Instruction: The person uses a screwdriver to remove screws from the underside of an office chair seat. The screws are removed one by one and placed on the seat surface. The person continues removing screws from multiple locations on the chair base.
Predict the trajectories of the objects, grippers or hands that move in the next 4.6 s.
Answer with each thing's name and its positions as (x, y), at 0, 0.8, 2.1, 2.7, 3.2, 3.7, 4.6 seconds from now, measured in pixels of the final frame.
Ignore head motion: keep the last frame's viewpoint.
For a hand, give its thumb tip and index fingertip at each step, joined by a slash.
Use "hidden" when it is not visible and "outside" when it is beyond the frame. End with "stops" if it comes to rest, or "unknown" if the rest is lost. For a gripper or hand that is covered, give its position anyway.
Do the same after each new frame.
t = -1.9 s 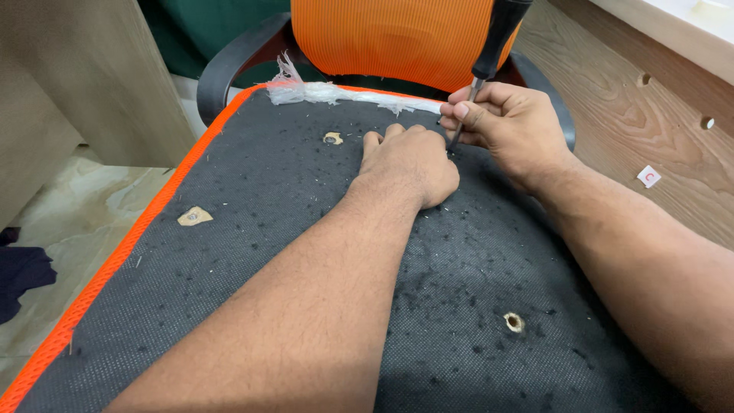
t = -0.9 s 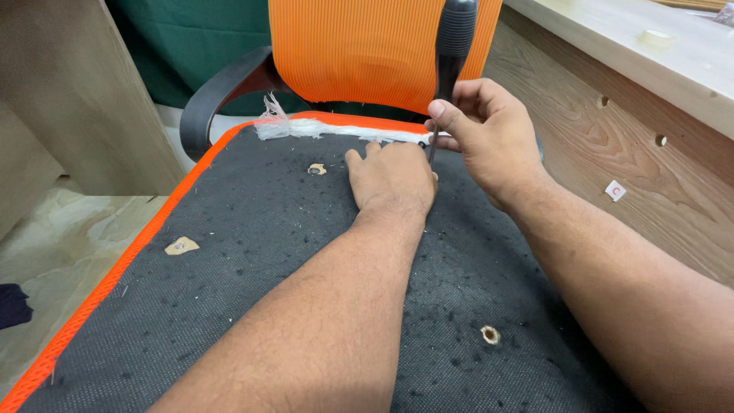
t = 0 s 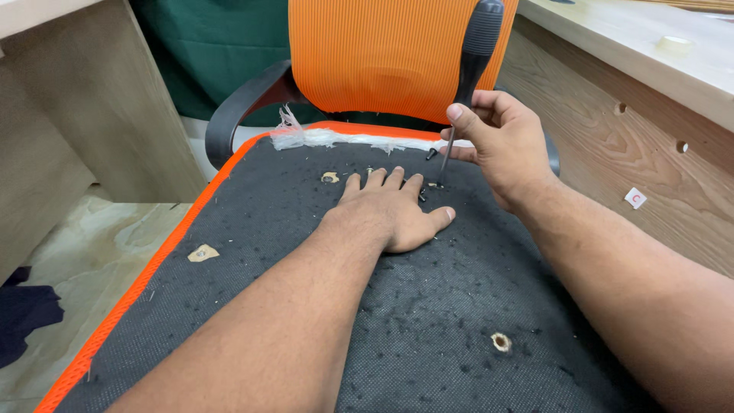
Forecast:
black-handled screwdriver: (466, 87) (457, 92) (371, 180) (371, 182) (362, 166) (515, 110) (494, 109)
left hand: (450, 212)/(419, 179) (448, 214)/(415, 176) (401, 193)/(383, 163) (401, 199)/(386, 173) (403, 176)/(397, 163) (464, 222)/(443, 195) (454, 213)/(427, 187)
right hand: (455, 108)/(456, 100) (444, 150)/(441, 147) (448, 173)/(442, 152) (437, 177)/(438, 158) (413, 183)/(409, 172) (477, 136)/(470, 142) (458, 147)/(455, 150)

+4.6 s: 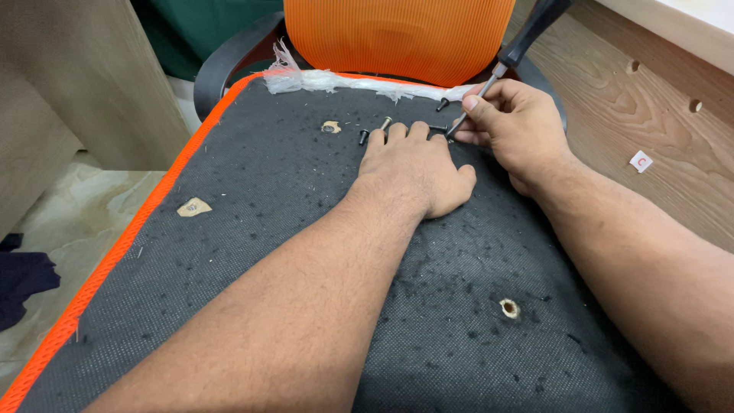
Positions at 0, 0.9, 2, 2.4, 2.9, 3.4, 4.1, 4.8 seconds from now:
black-handled screwdriver: (513, 54) (499, 55) (492, 34) (490, 31) (501, 28) (498, 35) (508, 29) (509, 37)
left hand: (465, 171)/(434, 144) (448, 152)/(427, 149) (445, 151)/(432, 147) (439, 139)/(433, 144) (445, 154)/(430, 150) (443, 145)/(436, 146) (444, 151)/(435, 148) (442, 139)/(436, 142)
right hand: (470, 98)/(466, 102) (460, 112)/(475, 120) (476, 56)/(477, 45) (478, 61)/(473, 43) (483, 51)/(489, 41) (486, 46)/(484, 31) (490, 44)/(490, 33) (490, 13)/(492, 18)

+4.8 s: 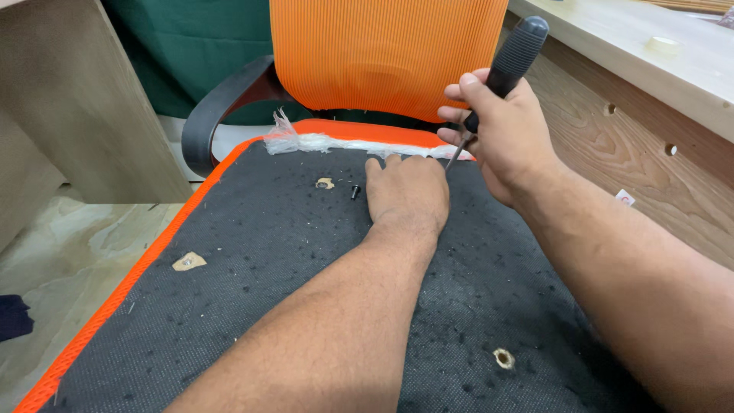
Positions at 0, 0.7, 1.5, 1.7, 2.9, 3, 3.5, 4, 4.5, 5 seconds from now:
black-handled screwdriver: (487, 98) (488, 87) (495, 97) (507, 99) (507, 117) (506, 118) (499, 114) (470, 114) (471, 102) (479, 99)
left hand: (431, 182)/(426, 185) (435, 200)/(426, 192) (443, 203)/(428, 188) (443, 202)/(428, 186) (439, 194)/(426, 189) (431, 198)/(421, 188) (432, 202)/(419, 189) (436, 177)/(421, 180) (430, 188)/(424, 189) (430, 191)/(423, 187)
right hand: (470, 78)/(472, 81) (462, 59)/(488, 89) (479, 100)/(473, 106) (488, 100)/(481, 104) (463, 152)/(464, 148) (464, 152)/(463, 148) (459, 154)/(457, 149) (442, 165)/(444, 159) (457, 105)/(464, 99) (467, 110)/(462, 98)

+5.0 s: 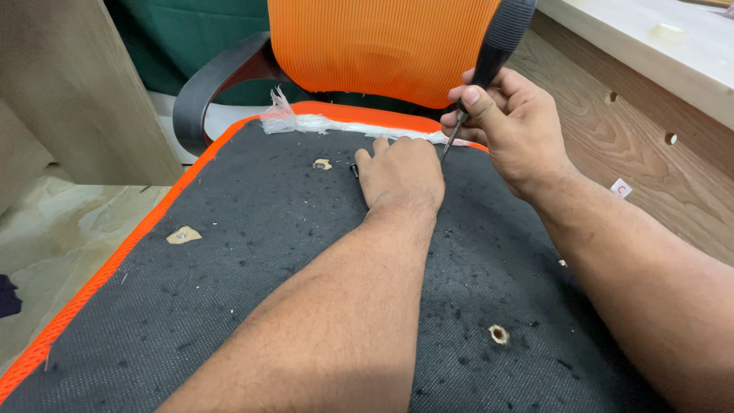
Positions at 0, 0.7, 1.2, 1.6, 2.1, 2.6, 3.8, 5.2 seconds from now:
black-handled screwdriver: (482, 78) (483, 78) (495, 82) (481, 76) (486, 71) (488, 74) (493, 75) (522, 116)
left hand: (428, 174)/(421, 170) (426, 176)/(417, 174) (434, 181)/(421, 173) (433, 179)/(422, 171) (426, 165)/(420, 171) (434, 179)/(421, 170) (432, 180)/(421, 166) (437, 186)/(423, 172)
right hand: (469, 89)/(464, 77) (467, 91)/(471, 87) (471, 89)/(495, 90) (464, 81)/(460, 82) (468, 88)/(463, 77) (468, 88)/(469, 83) (469, 92)/(478, 78) (520, 101)/(523, 113)

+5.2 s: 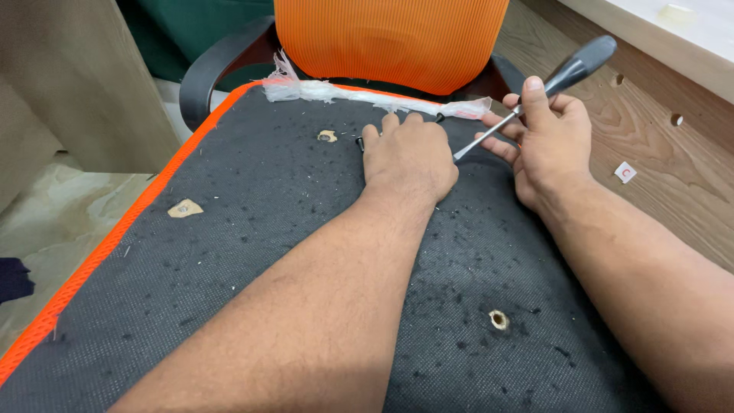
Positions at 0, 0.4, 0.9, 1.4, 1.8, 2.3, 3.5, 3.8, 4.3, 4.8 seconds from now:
black-handled screwdriver: (534, 99) (519, 81) (545, 88) (537, 89) (525, 83) (512, 73) (484, 52) (483, 55) (496, 47) (494, 49)
left hand: (444, 171)/(430, 156) (442, 169)/(431, 155) (438, 171)/(425, 159) (438, 170)/(425, 158) (439, 170)/(427, 161) (440, 154)/(433, 148) stops
right hand: (534, 82)/(535, 95) (480, 107)/(494, 87) (485, 109)/(479, 117) (478, 112)/(476, 124) (468, 111)/(471, 118) (456, 116)/(464, 125) (472, 69)/(464, 62) (473, 72)/(465, 66) (484, 7)/(491, 15) (476, 24)/(492, 32)

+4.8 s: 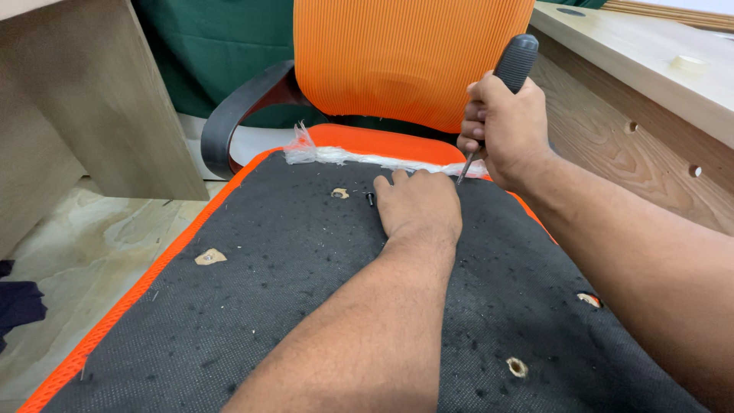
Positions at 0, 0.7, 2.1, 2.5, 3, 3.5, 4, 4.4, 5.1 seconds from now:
black-handled screwdriver: (493, 111) (497, 112) (489, 113) (497, 111) (492, 111) (475, 115) (484, 114) (503, 116) (520, 129)
left hand: (442, 203)/(435, 199) (450, 215)/(433, 202) (455, 219)/(435, 208) (451, 215)/(438, 205) (450, 214)/(436, 203) (450, 212)/(433, 196) (448, 210)/(433, 197) (451, 212)/(434, 199) (452, 222)/(441, 209)
right hand: (476, 89)/(491, 97) (495, 80)/(495, 82) (477, 95)/(475, 98) (484, 96)/(490, 108) (477, 105)/(477, 113) (450, 167)/(446, 163) (454, 168)/(455, 167) (467, 166)/(462, 159) (477, 166)/(479, 159)

